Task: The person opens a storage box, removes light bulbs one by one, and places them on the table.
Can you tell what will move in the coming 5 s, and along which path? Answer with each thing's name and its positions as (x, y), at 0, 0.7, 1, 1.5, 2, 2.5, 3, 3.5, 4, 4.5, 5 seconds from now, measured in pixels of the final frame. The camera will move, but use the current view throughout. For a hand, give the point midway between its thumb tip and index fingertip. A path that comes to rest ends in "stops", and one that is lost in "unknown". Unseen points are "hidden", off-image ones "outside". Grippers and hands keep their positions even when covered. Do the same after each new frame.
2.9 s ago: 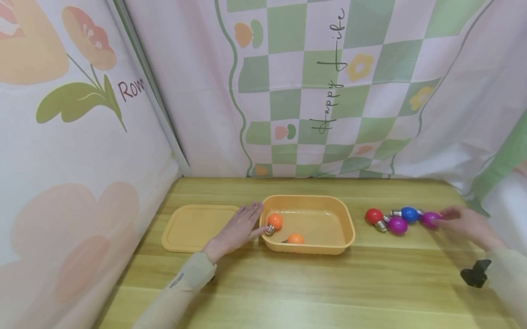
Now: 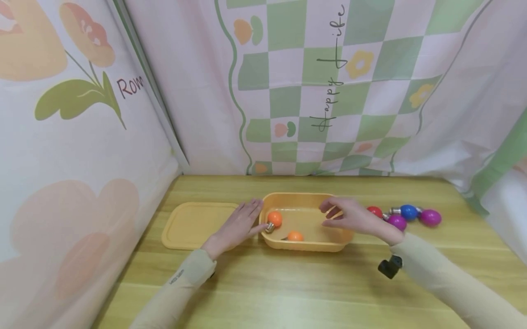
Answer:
light orange light bulb: (294, 237) (294, 237) (294, 237) (293, 236) (292, 236) (294, 235) (307, 229) (320, 223) (336, 216) (358, 214) (386, 213)
right hand: (332, 217) (314, 228) (309, 232) (304, 234) (304, 237) (306, 236) (318, 228) (331, 222) (348, 216) (369, 212) (398, 210)

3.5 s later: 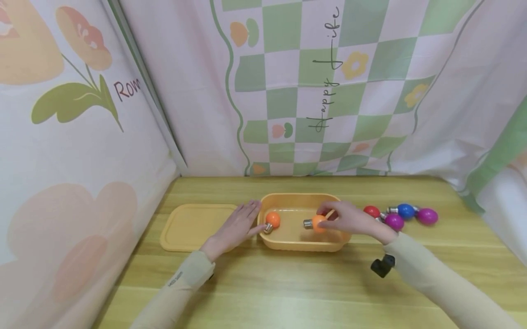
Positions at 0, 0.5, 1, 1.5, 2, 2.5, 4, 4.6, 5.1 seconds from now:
light orange light bulb: (318, 223) (334, 216) (355, 214) (383, 212) (403, 215) (417, 220) (418, 229) stops
right hand: (328, 222) (345, 215) (367, 212) (395, 209) (417, 213) (429, 217) (432, 226) (431, 225) (436, 222)

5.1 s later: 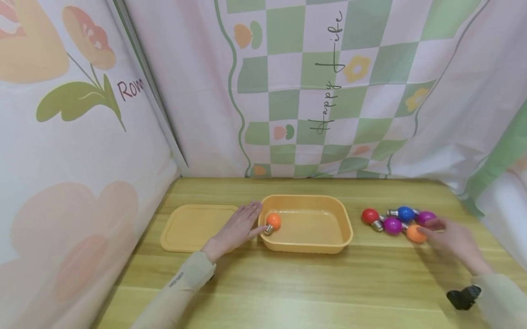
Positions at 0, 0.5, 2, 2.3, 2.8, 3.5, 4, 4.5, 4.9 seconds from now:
right hand: (435, 225) (427, 216) (354, 203) (339, 205) (320, 208) (302, 210) (292, 210) (286, 212) (284, 216)

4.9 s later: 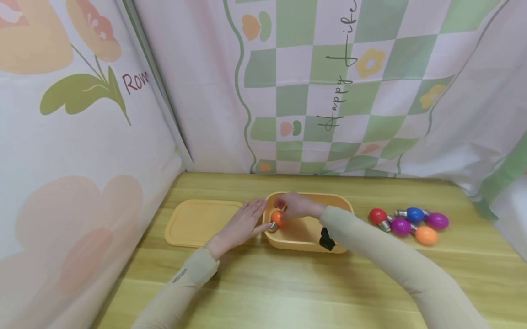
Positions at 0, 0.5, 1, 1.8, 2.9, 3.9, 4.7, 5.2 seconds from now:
deep orange light bulb: (278, 219) (278, 222) (280, 226) (296, 220) (330, 212) (368, 204) (399, 203) (421, 209)
right hand: (289, 214) (290, 219) (293, 224) (311, 220) (342, 213) (379, 204) (412, 203) (435, 209)

